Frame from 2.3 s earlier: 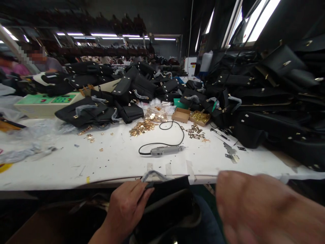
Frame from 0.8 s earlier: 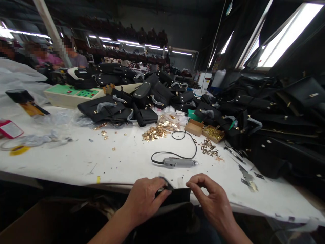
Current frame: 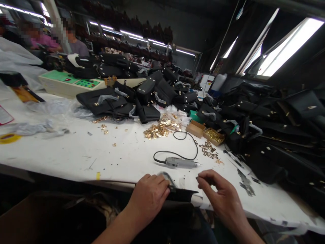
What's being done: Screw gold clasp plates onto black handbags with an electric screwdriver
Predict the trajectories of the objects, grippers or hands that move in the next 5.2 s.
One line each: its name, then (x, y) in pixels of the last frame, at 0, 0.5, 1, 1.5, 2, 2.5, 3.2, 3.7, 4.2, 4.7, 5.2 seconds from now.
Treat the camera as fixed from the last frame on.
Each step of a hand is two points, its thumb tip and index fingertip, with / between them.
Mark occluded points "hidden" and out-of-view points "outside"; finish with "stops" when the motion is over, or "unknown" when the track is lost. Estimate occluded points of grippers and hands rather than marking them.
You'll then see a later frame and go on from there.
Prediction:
black handbag with cream trim: (173, 218) (170, 200) (170, 189) (179, 198) (178, 214) (184, 241) (186, 238) (183, 231) (184, 226) (184, 228) (182, 223)
gold clasp plate: hidden hidden hidden hidden (163, 131) (185, 184) (184, 184) (181, 183) (181, 180) (182, 179) (181, 176)
left hand: (167, 188)/(169, 188) (164, 180)/(165, 180) (166, 173)/(167, 172) (168, 190)/(163, 195) (172, 188)/(167, 200) (182, 192)/(178, 202) (183, 188)/(183, 186) (181, 185)/(183, 180) (182, 182)/(184, 178) (182, 181)/(184, 181) (179, 184)/(180, 178)
right hand: (199, 180)/(198, 180) (173, 149)/(169, 146) (160, 136)/(156, 134) (158, 134)/(157, 134) (163, 132)/(162, 133) (187, 179)/(184, 182) (189, 182)/(184, 184) (185, 185)/(181, 182) (184, 182)/(178, 178) (185, 181)/(178, 179) (183, 174)/(181, 177)

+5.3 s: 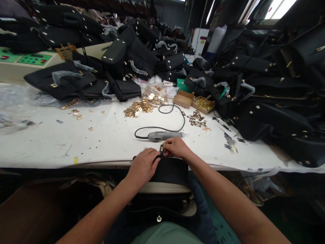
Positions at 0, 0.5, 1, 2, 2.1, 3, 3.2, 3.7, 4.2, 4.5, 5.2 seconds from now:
black handbag with cream trim: (161, 187) (161, 186) (161, 186) (161, 186) (161, 186) (162, 185) (162, 186) (161, 186) (167, 173) (168, 173) (160, 187)
right hand: (164, 147)/(162, 150) (165, 146)/(162, 146) (165, 151)/(162, 147) (162, 151)/(163, 147) (162, 151)/(163, 147) (165, 151)/(163, 147) (164, 150)/(162, 147) (167, 143)/(165, 142) (190, 128)/(188, 127) (192, 122)/(193, 121) (164, 145)/(163, 145)

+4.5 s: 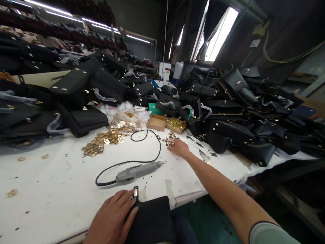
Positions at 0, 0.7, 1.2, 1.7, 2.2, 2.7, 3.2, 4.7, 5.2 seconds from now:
black handbag with cream trim: (147, 232) outside outside outside outside outside (144, 240) outside outside
gray corded electric screwdriver: (139, 171) hidden hidden hidden hidden hidden (144, 158) (190, 139) (160, 165)
right hand: (169, 148)/(170, 146) (138, 190)/(138, 188) (136, 191)/(133, 191) (139, 188)/(138, 191) (140, 187)/(138, 191) (140, 179)/(137, 180) (142, 164)/(143, 158) (185, 133)/(184, 137) (156, 154)/(156, 160)

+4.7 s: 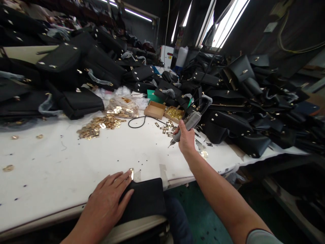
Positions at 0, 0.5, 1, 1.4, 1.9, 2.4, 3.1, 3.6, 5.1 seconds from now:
black handbag with cream trim: (137, 220) (129, 235) (127, 236) (128, 235) (128, 234) (128, 235) (128, 234) (128, 235) (129, 230)
gray corded electric screwdriver: (186, 127) (153, 150) (149, 153) (149, 153) (149, 153) (150, 152) (149, 152) (151, 149) (133, 150)
right hand: (181, 120)/(180, 125) (150, 139)/(150, 145) (144, 142)/(146, 148) (144, 142)/(146, 148) (144, 143)/(146, 149) (144, 141)/(146, 147) (142, 144)/(144, 150) (144, 141)/(144, 149) (119, 154)/(123, 162)

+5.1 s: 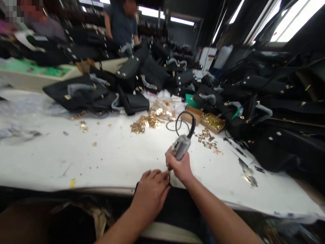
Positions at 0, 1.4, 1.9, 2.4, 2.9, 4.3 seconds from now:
gray corded electric screwdriver: (178, 152) (192, 159) (192, 159) (193, 158) (193, 158) (185, 156)
left hand: (167, 185)/(172, 180) (170, 184)/(172, 181) (171, 185)/(172, 180) (170, 184)/(172, 180) (170, 184)/(172, 179) (170, 184)/(170, 166)
right hand: (166, 152)/(169, 160) (182, 153)/(180, 161) (182, 153)/(180, 162) (183, 153)/(181, 162) (182, 153)/(180, 162) (170, 155)/(173, 163)

